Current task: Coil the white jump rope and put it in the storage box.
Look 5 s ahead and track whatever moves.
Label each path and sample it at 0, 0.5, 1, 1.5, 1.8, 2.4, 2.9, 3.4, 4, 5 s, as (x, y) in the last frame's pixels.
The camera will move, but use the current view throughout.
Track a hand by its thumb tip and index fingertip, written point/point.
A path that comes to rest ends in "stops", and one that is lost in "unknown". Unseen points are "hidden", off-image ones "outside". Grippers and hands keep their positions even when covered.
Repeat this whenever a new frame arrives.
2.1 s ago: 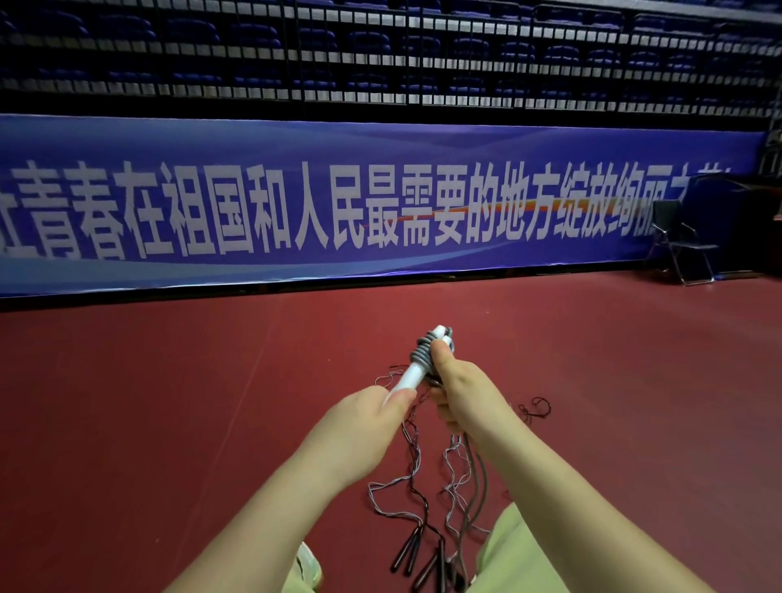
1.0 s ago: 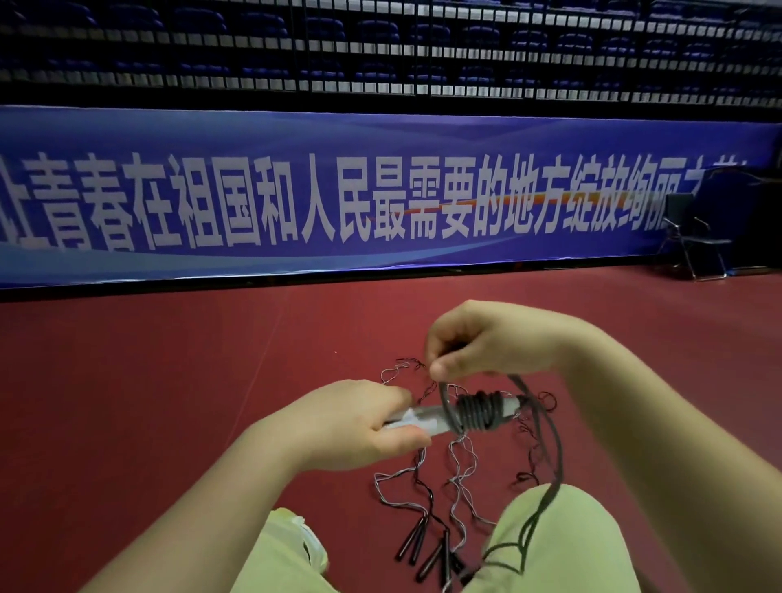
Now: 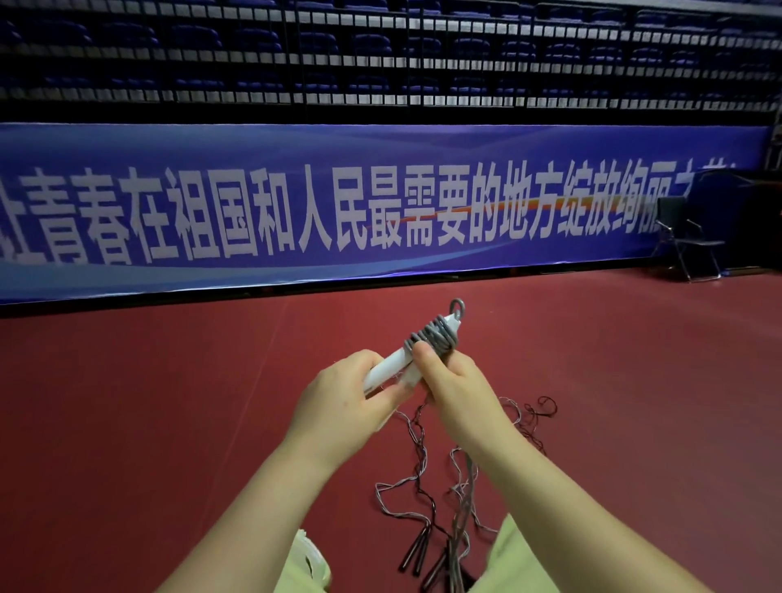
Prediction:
white-handled jump rope with gray cord: (415, 351) (423, 366) (417, 356) (421, 350) (426, 343) (412, 343) (422, 342) (421, 329) (397, 294) (415, 287)
left hand: (415, 376)/(378, 388) (363, 353)/(436, 432) (398, 368)/(410, 408) (414, 384)/(393, 390) (422, 383)/(435, 398) (381, 344)/(409, 410) (403, 357)/(378, 378) (383, 324)/(455, 390) (380, 287)/(390, 354) (382, 286)/(415, 354)
right hand: (414, 339)/(422, 381) (432, 351)/(424, 393) (422, 344)/(435, 384) (419, 328)/(424, 382) (422, 325)/(430, 359) (420, 326)/(434, 371) (421, 319)/(418, 368) (430, 315)/(415, 339) (407, 283)/(427, 335) (422, 270)/(418, 322)

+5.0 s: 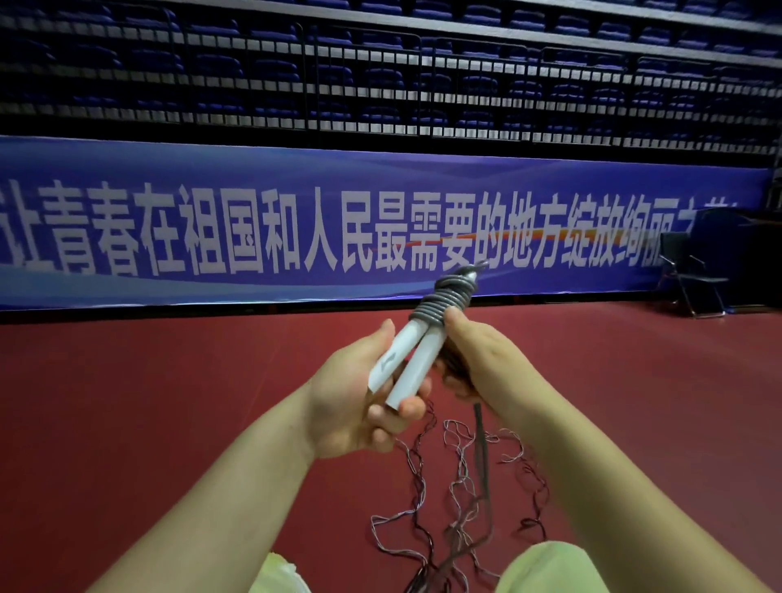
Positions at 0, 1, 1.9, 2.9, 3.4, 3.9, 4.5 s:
white-handled jump rope with gray cord: (430, 320) (451, 341) (432, 312) (428, 331) (426, 340) (421, 369) (437, 380)
left hand: (398, 318)/(429, 389) (439, 356)/(468, 392) (411, 313)/(423, 380) unknown
right hand: (437, 303)/(431, 355) (445, 313)/(440, 345) (446, 298)/(448, 343) unknown

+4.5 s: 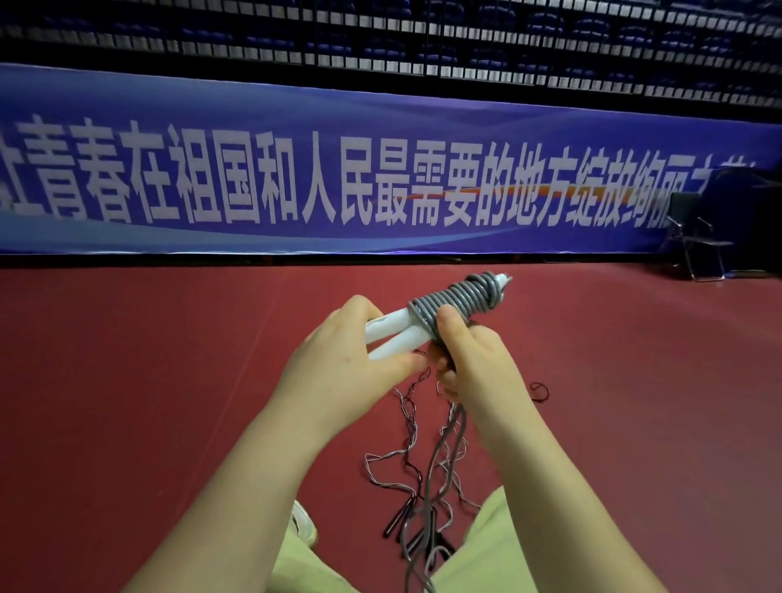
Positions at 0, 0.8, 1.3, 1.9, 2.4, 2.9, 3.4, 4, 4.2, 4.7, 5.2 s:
white-handled jump rope with gray cord: (430, 313) (431, 317) (448, 322) (436, 316) (438, 317) (419, 308) (428, 334) (431, 333) (411, 324) (404, 344) (423, 337)
left hand: (425, 352)/(388, 331) (387, 311)/(426, 379) (424, 315)/(396, 361) (424, 344)/(397, 326) (418, 310)/(475, 392) (403, 295)/(415, 367) (419, 342)/(375, 376) (389, 319)/(429, 402) (376, 314)/(402, 377) (372, 338)/(377, 396) (403, 348)/(382, 376)
right hand: (434, 303)/(445, 355) (444, 307)/(449, 366) (470, 297)/(435, 367) (435, 300)/(452, 353) (442, 303)/(433, 362) (430, 297)/(432, 353) (428, 313)/(430, 382) (439, 333)/(430, 343) (410, 305)/(417, 359) (409, 336)/(417, 393) (410, 311)/(420, 369)

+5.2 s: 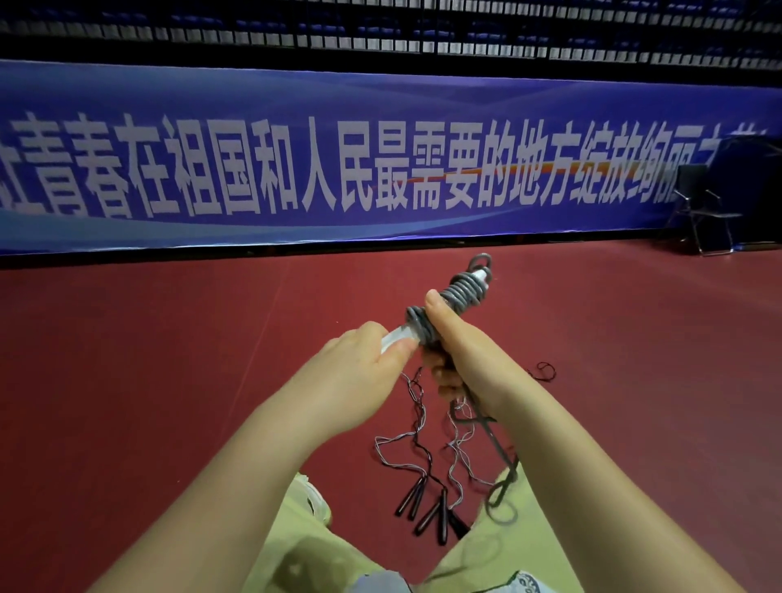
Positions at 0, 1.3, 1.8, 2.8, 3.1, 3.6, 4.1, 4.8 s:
white-handled jump rope with gray cord: (430, 318) (426, 332) (429, 316) (428, 297) (432, 310) (400, 313) (422, 325) (414, 315)
left hand: (411, 329)/(391, 358) (418, 339)/(442, 387) (425, 336)/(390, 360) (426, 318)/(385, 298) (436, 335)/(415, 368) (395, 311)/(386, 371) (414, 347)/(423, 381) (412, 328)/(381, 344)
right hand: (416, 293)/(428, 350) (426, 304)/(449, 372) (433, 318)/(412, 365) (431, 276)/(458, 326) (444, 290)/(455, 333) (410, 302)/(426, 353) (422, 315)/(423, 338) (409, 291)/(419, 336)

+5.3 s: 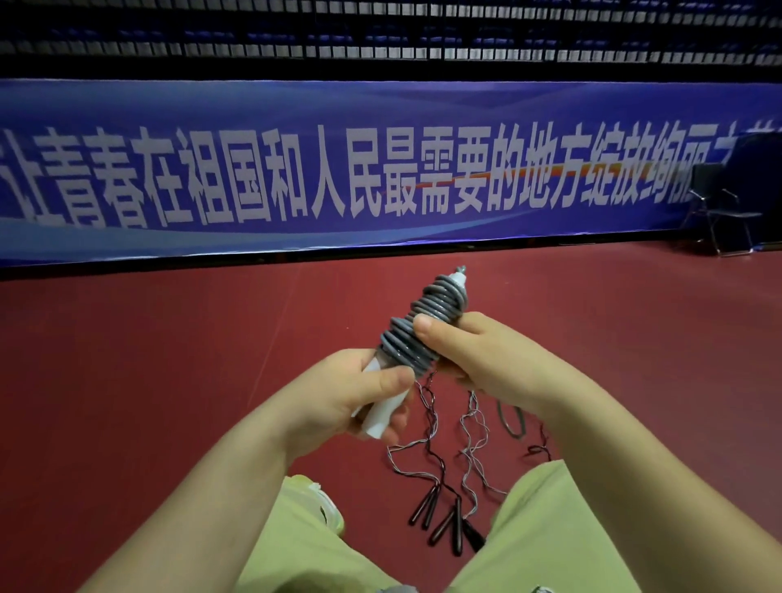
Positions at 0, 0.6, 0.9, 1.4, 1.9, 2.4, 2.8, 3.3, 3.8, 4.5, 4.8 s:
white-handled jump rope with gray cord: (412, 342) (410, 324) (418, 334) (406, 342) (395, 333) (401, 336) (415, 342) (400, 348) (401, 354) (399, 363) (400, 367)
left hand: (421, 378)/(406, 392) (409, 343)/(381, 323) (436, 383)/(420, 340) (422, 363)/(423, 326) (403, 337)/(403, 329) (421, 351)/(404, 311) (428, 345)/(427, 316) (430, 342)/(416, 297) (436, 350)/(437, 322) (441, 347)/(431, 297) (430, 359)/(432, 290)
right hand: (401, 319)/(430, 359) (417, 316)/(445, 356) (427, 324)/(445, 351) (454, 381)/(435, 356) (452, 321)/(460, 329) (455, 322)/(464, 314) (451, 325)/(495, 326) (470, 276)/(434, 276) (439, 288)/(439, 269) (427, 301)/(441, 307) (422, 316)/(436, 315)

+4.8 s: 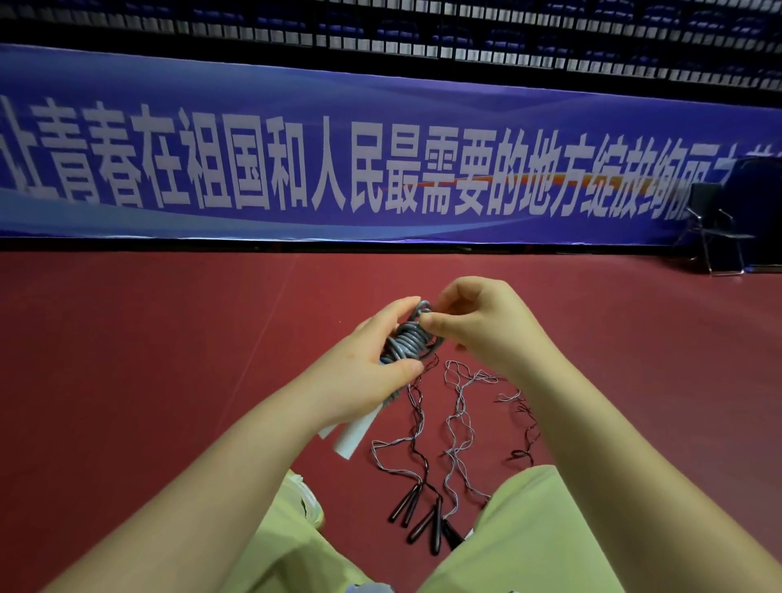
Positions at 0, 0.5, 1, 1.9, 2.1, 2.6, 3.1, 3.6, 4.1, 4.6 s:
white-handled jump rope with gray cord: (391, 364) (398, 380) (401, 377) (401, 365) (399, 363) (400, 345) (396, 358) (405, 388) (402, 400) (479, 382)
left hand: (422, 358)/(429, 288) (427, 373)/(447, 310) (428, 365)/(458, 303) (442, 350)/(456, 306) (438, 346)/(452, 301) (433, 324)/(441, 290) (432, 347)/(443, 317) (442, 384)/(456, 343) (442, 386)/(457, 359) (496, 363)/(503, 352)
right hand: (417, 314)/(431, 314) (424, 328)/(439, 322) (436, 305)/(453, 315) (440, 289)/(477, 313) (441, 289)/(465, 308) (443, 295)/(441, 287) (440, 316)/(439, 313) (446, 327)/(455, 341) (449, 340)/(451, 354) (523, 328)/(511, 344)

